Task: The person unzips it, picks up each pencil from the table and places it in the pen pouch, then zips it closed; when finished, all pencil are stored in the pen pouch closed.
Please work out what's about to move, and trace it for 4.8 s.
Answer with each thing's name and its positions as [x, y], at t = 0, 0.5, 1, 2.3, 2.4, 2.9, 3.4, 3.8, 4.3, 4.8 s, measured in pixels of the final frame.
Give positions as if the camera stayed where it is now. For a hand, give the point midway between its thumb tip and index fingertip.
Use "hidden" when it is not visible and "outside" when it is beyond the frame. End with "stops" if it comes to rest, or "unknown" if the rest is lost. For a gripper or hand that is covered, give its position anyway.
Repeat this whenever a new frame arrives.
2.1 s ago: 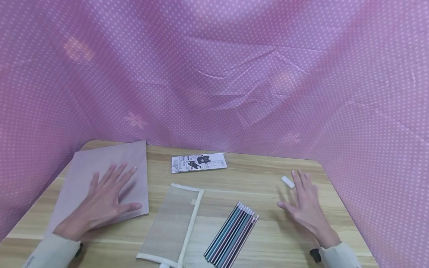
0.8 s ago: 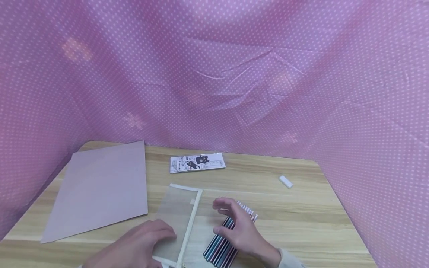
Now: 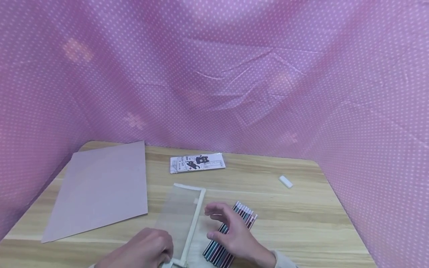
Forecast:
translucent mesh zipper pen pouch: [178, 223] [182, 206] [192, 194] [195, 185] [194, 187] [193, 197] [200, 193] [204, 197] [207, 202] [203, 198]
left hand: [165, 256] [172, 236] [178, 217] [180, 205] [181, 209] [180, 219] [180, 223] [180, 230] [183, 236] [182, 228]
right hand: [204, 221] [195, 227] [196, 210] [208, 190] [208, 189] [208, 189] [220, 175] [228, 169] [232, 165] [220, 174]

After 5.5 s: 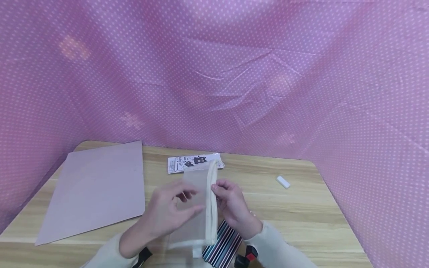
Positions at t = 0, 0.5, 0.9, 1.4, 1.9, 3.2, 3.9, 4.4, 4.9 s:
translucent mesh zipper pen pouch: [199, 208] [191, 218] [191, 215] [188, 209] [188, 210] [179, 213] stops
left hand: [200, 202] [204, 195] [197, 195] [181, 187] [176, 184] [180, 188] stops
right hand: [210, 186] [202, 195] [201, 194] [206, 191] [207, 193] [220, 197] [220, 222] stops

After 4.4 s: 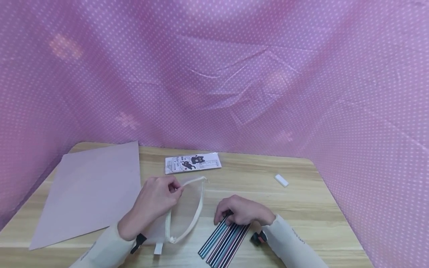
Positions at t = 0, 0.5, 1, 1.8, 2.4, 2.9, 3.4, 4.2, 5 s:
translucent mesh zipper pen pouch: [177, 214] [176, 214] [175, 211] [177, 213] [182, 215] [186, 217] [184, 220] stops
black striped pencil: [217, 229] [217, 227] [218, 210] [217, 201] [211, 208] [206, 208] [197, 213] [188, 217] hidden
left hand: [178, 190] [179, 190] [177, 190] [177, 189] [180, 191] [187, 196] [189, 200] [189, 200] [185, 197]
right hand: [219, 222] [218, 220] [217, 210] [213, 202] [204, 201] [201, 199] [192, 204] [188, 207] [197, 201]

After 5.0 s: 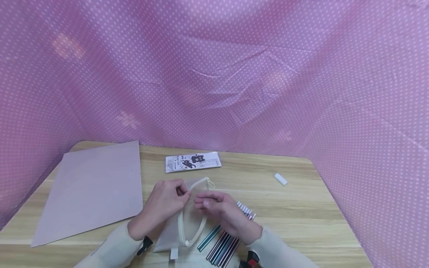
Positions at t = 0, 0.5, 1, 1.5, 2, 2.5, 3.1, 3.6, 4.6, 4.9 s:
teal striped pencil: [217, 229] [217, 229] [217, 229] [221, 232] [222, 230] [222, 231] [222, 222] [222, 211] [211, 212] [203, 210]
right hand: [197, 199] [222, 186] [214, 215] [216, 228] [219, 227] [219, 228] [217, 223] [217, 210] [203, 201] [199, 198]

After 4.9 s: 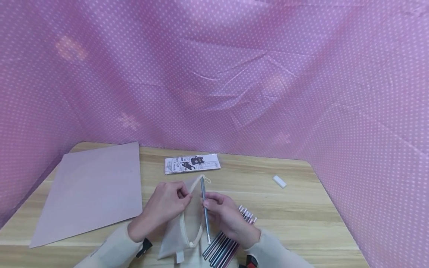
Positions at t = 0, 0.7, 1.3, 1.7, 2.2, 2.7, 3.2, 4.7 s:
teal striped pencil: [206, 211] [197, 214] hidden hidden hidden hidden hidden hidden
right hand: [199, 199] [189, 201] [184, 205] [181, 209] [181, 206] [208, 193] [223, 196] [221, 230]

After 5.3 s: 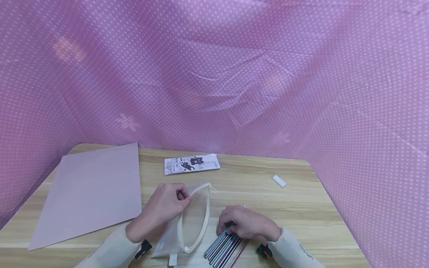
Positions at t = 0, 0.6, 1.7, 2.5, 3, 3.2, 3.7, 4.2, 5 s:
translucent mesh zipper pen pouch: [182, 222] [181, 221] [182, 221] [185, 225] [188, 228] [188, 228] [188, 229] [187, 225] [186, 223]
teal striped pencil: [223, 234] [226, 220] [218, 221] [199, 219] [195, 223] [193, 222] hidden hidden hidden
left hand: [187, 200] [187, 199] [188, 200] [192, 205] [194, 207] [193, 207] [191, 204] [189, 200] [187, 199]
right hand: [220, 231] [219, 223] [206, 212] [194, 205] [191, 213] [189, 213] [191, 210] [206, 196] [220, 221]

